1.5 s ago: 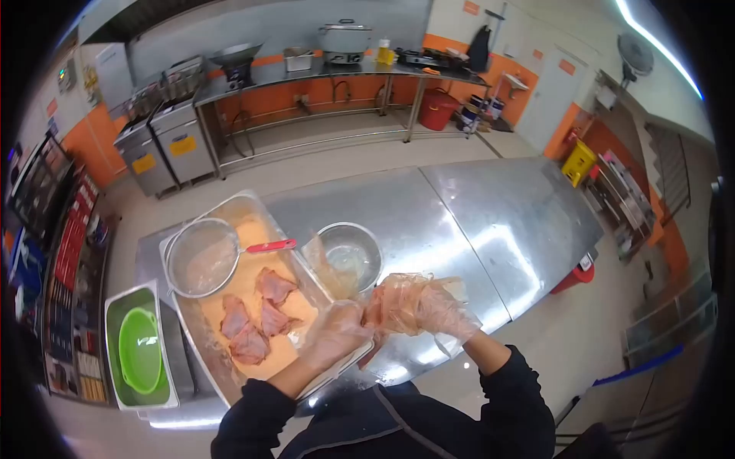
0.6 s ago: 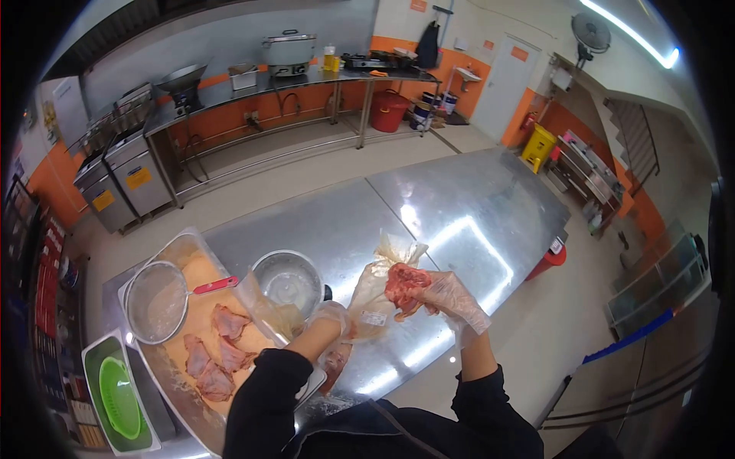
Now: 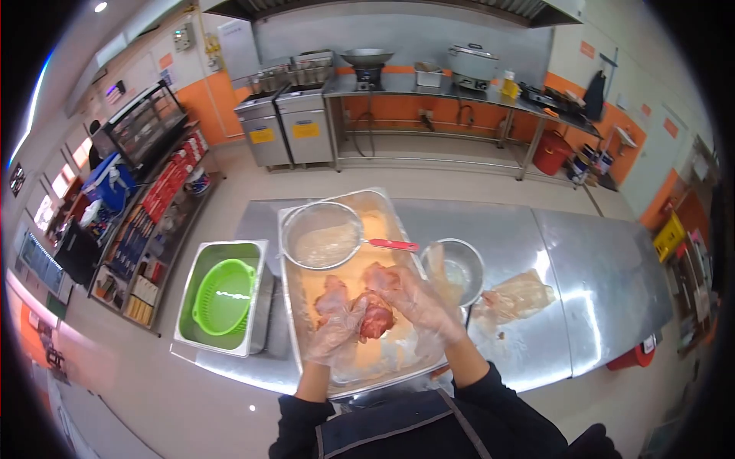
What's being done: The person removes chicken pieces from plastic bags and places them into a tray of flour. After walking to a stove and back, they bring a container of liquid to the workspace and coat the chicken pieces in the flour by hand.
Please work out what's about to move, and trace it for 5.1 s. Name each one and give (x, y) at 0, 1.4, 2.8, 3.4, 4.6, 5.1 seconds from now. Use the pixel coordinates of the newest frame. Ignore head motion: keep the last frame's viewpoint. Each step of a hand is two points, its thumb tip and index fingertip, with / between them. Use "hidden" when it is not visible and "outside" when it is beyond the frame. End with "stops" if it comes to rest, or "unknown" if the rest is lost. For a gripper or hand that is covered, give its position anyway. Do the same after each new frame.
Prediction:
raw chicken thigh: (374, 318) (346, 318) (353, 321) stops
left hand: (364, 302)/(367, 299) (343, 296)/(335, 296) (343, 300)/(350, 306) (331, 299)/(342, 313) (342, 297)/(345, 305) (335, 297)/(341, 303)
right hand: (384, 291)/(389, 271) (334, 320)/(340, 319) (353, 312)/(358, 308) (356, 310)/(357, 323) (346, 323)/(345, 312) (358, 304)/(359, 301)

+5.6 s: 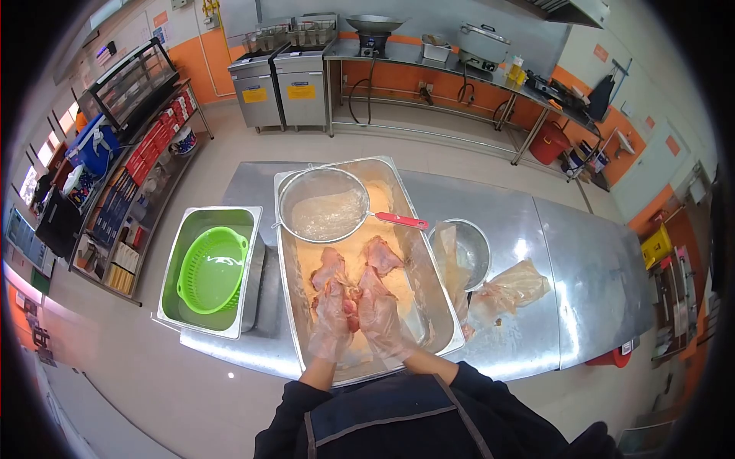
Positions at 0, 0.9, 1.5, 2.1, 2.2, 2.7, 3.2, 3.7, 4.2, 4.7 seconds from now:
clear plastic bag: (452, 273) (452, 273) (452, 273) (452, 273) (452, 273) (475, 290) (505, 324) (507, 334) (509, 330) (484, 330)
raw chicken thigh: (351, 308) (353, 304) (353, 303) (351, 260) (355, 248) stops
left hand: (330, 280)/(343, 281) (346, 272)/(347, 280) (338, 277)/(346, 285) (353, 261)/(354, 263) (361, 266)/(364, 270) (382, 280)/(381, 275) (372, 285)/(365, 277) (495, 313)/(491, 297) (502, 306)/(498, 305) (496, 302)/(491, 301)
right hand: (362, 290)/(360, 302) (360, 282)/(361, 285) (367, 277)/(362, 286) (490, 284)/(486, 281) (489, 277)/(488, 270) (496, 300)/(497, 299) (520, 347)/(521, 348) (513, 358)/(515, 354) (532, 327)/(529, 318) (492, 327)/(486, 323)

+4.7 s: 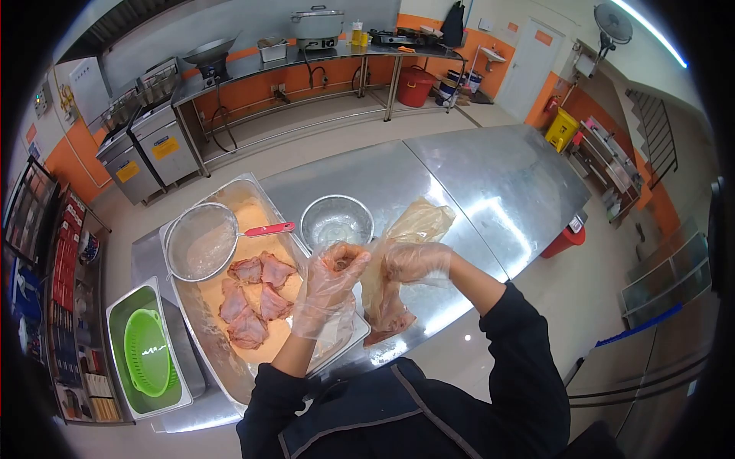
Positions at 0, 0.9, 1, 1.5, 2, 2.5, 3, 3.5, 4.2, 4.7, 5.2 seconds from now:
clear plastic bag: (385, 287) (391, 303) (394, 295) (382, 265) (351, 242) (351, 242) (351, 242) (385, 273) (387, 285) (389, 292) (383, 243)
raw chicken drumstick: hidden (381, 306) (391, 294) (413, 253) (359, 389) (280, 339) (275, 358) stops
raw chicken drumstick: hidden hidden hidden hidden hidden hidden hidden hidden hidden (398, 301) (396, 249)
left hand: (368, 257)/(365, 258) (292, 290)/(292, 290) (267, 288)/(271, 290) (262, 294)/(267, 296) (255, 295)/(260, 300) (199, 297)/(200, 295) (201, 298)/(200, 293) (207, 297)/(206, 292) (210, 296)/(207, 291) stops
right hand: (396, 280)/(389, 279) (378, 305)/(371, 303) (383, 302)/(378, 298) (413, 257)/(412, 242) (379, 347)/(334, 340) (281, 332)/(270, 325) (397, 202)/(394, 199) (404, 274)/(403, 275) (393, 286)/(392, 285) (395, 289)/(394, 288) (414, 247)/(412, 246)

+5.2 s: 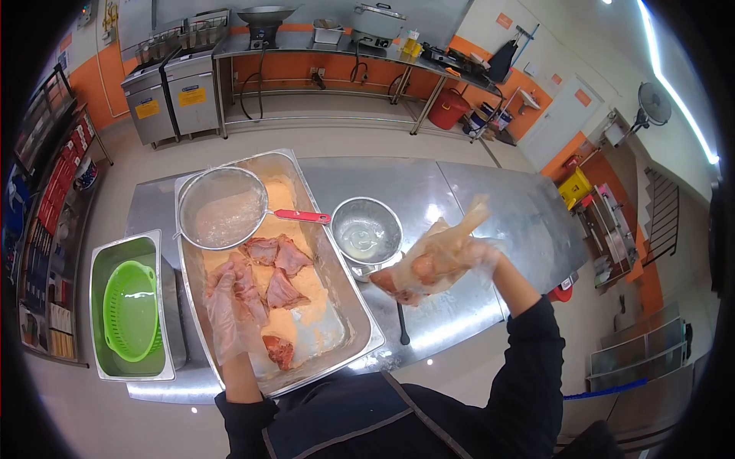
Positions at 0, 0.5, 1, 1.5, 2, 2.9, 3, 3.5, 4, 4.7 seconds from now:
clear plastic bag: (427, 264) (438, 275) (422, 260) (433, 239) (433, 239) (412, 264) (409, 277) (400, 289) (385, 291) (388, 300)
raw chicken drumstick: (425, 270) (431, 282) (458, 249) (423, 384) (322, 356) (286, 321) stops
right hand: (445, 272)/(442, 271) (443, 280)/(439, 278) (467, 240)/(459, 245) (484, 386)/(459, 340) (352, 352)/(350, 338) (425, 259)/(418, 258) (414, 270)/(409, 269) (401, 290)/(400, 289) (361, 306)/(361, 299) (358, 304)/(361, 300)

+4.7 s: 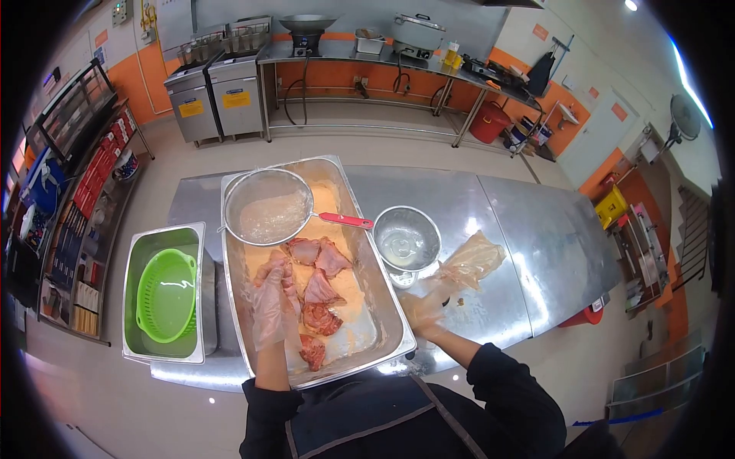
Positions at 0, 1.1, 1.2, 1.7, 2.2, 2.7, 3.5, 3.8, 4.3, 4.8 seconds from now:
clear plastic bag: (423, 308) (465, 289) (466, 289) (428, 263) (275, 257) (211, 265) (213, 305) (150, 343) (186, 318) (247, 311)
raw chicken drumstick: hidden (422, 280) (419, 278) (382, 261) (265, 255) (220, 253) (324, 295) (393, 430) (332, 312) (346, 309)
raw chicken drumstick: hidden hidden hidden hidden hidden (207, 363) (189, 392) (184, 401) (197, 386) (212, 369)
left hand: (280, 265)/(281, 263) (429, 261)/(435, 259) (422, 256)/(431, 255) (379, 245)/(382, 242) (215, 297)/(238, 271) (172, 357)/(184, 336) (166, 384)/(171, 362) (170, 407)/(172, 388) (167, 398)/(171, 376) (181, 365)/(183, 345)
right hand: (392, 309)/(396, 305) (459, 283)/(452, 270) (460, 284)/(451, 271) (412, 248)/(405, 231) (265, 262)/(252, 246) (231, 268)/(212, 254) (335, 342)/(322, 279) (435, 458)/(387, 455) (347, 322)/(344, 310) (313, 319)/(299, 310)

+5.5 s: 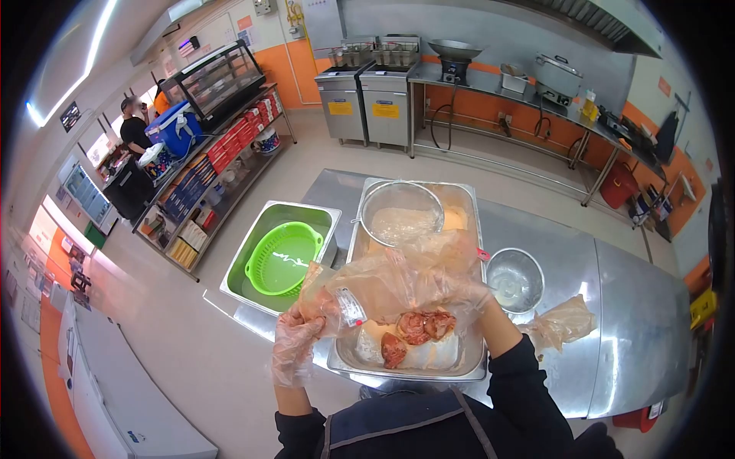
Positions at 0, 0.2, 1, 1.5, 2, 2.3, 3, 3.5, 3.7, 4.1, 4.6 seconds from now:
clear plastic bag: (385, 285) (387, 285) (386, 301) (342, 264) (208, 316) (215, 309) (593, 329) (561, 378) (593, 371) stops
raw chicken drumstick: (322, 310) (329, 313) (375, 309) (395, 293) (403, 424) (402, 341) (401, 345) (401, 345) (401, 345) hidden hidden
mesh sieve with red handle: (402, 213) (402, 213) (402, 213) (402, 213) (402, 213) (402, 213) (402, 213) (405, 213) (432, 193) (543, 198) (582, 270)
round steel bowl: (513, 280) (513, 280) (513, 280) (513, 280) (513, 280) (513, 280) (513, 280) (513, 280) (513, 280) (527, 276) (575, 272)
left hand: (322, 319)/(317, 303) (334, 327)/(331, 303) (360, 309)/(359, 309) (268, 333)/(273, 322) (237, 362)/(236, 350) (245, 355)/(248, 345) (451, 292)/(447, 294) (456, 226)/(453, 234) (483, 229)/(477, 234) (547, 258)/(542, 262) (566, 305)/(562, 309)
right hand: (420, 300)/(410, 279) (417, 302)/(406, 278) (375, 314)/(371, 301) (430, 304)/(434, 292) (467, 447)/(454, 444) (415, 346)/(408, 334) (582, 357)/(581, 358) (575, 406)/(578, 416) (579, 373)/(578, 373) (536, 300)/(545, 300) (590, 315)/(589, 315)

